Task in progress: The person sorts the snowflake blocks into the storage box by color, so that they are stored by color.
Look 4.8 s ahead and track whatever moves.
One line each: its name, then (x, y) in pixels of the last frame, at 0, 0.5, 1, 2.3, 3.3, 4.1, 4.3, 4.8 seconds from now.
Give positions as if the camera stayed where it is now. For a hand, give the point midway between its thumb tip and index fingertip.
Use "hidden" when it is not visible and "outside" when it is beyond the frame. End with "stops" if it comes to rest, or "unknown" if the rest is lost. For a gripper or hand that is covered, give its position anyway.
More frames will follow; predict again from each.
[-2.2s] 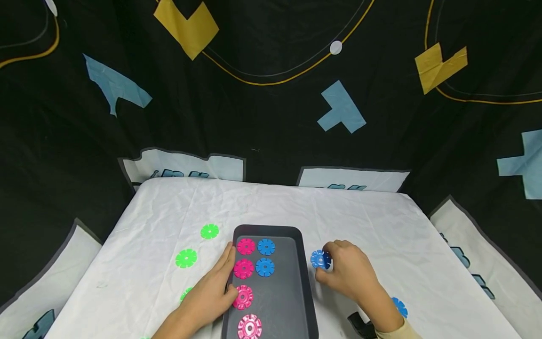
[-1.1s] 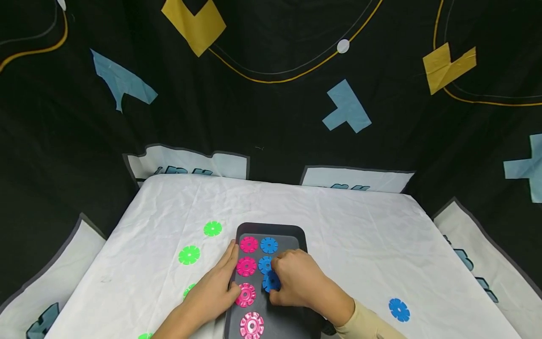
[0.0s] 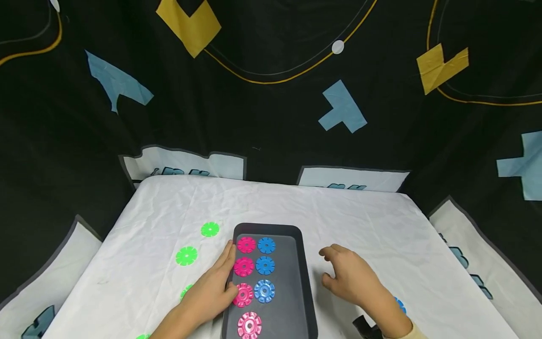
blue snowflake block: (397, 307) (396, 308) (396, 308) (342, 288) (261, 324) stops
right hand: (316, 263) (362, 283) (380, 308) (332, 288) (255, 322) (296, 252) stops

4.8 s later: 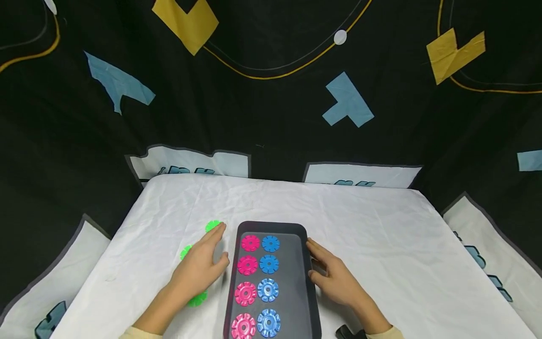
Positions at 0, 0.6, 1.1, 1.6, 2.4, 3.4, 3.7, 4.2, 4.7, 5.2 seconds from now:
green snowflake block: (213, 227) (213, 227) (215, 226) (218, 225) (267, 218) (289, 243) stops
left hand: (221, 236) (212, 219) (211, 225) (215, 225) (264, 219) (280, 233) (258, 219) (211, 223) (191, 250) (191, 253)

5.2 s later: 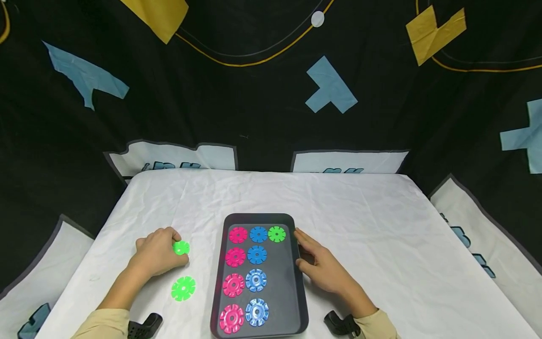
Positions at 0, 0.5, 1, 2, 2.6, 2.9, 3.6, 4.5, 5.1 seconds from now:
green snowflake block: (180, 248) (182, 247) (191, 240) (269, 228) (283, 252) stops
green snowflake block: (183, 288) (183, 288) (183, 288) (183, 288) (183, 288) (183, 288) (183, 288) (182, 288) (190, 270)
left hand: (177, 249) (178, 249) (188, 238) (266, 230) (280, 252) (276, 248) (219, 232) (182, 288) (188, 269)

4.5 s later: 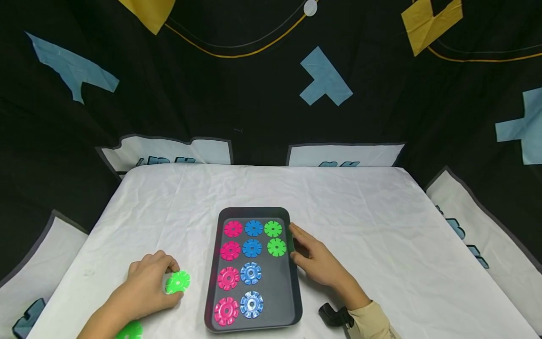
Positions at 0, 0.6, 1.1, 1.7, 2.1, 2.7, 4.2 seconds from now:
green snowflake block: (177, 282) (184, 265) (219, 247) (278, 257) (277, 266) stops
left hand: (177, 283) (182, 264) (217, 247) (272, 257) (274, 264) (246, 241) (127, 336)

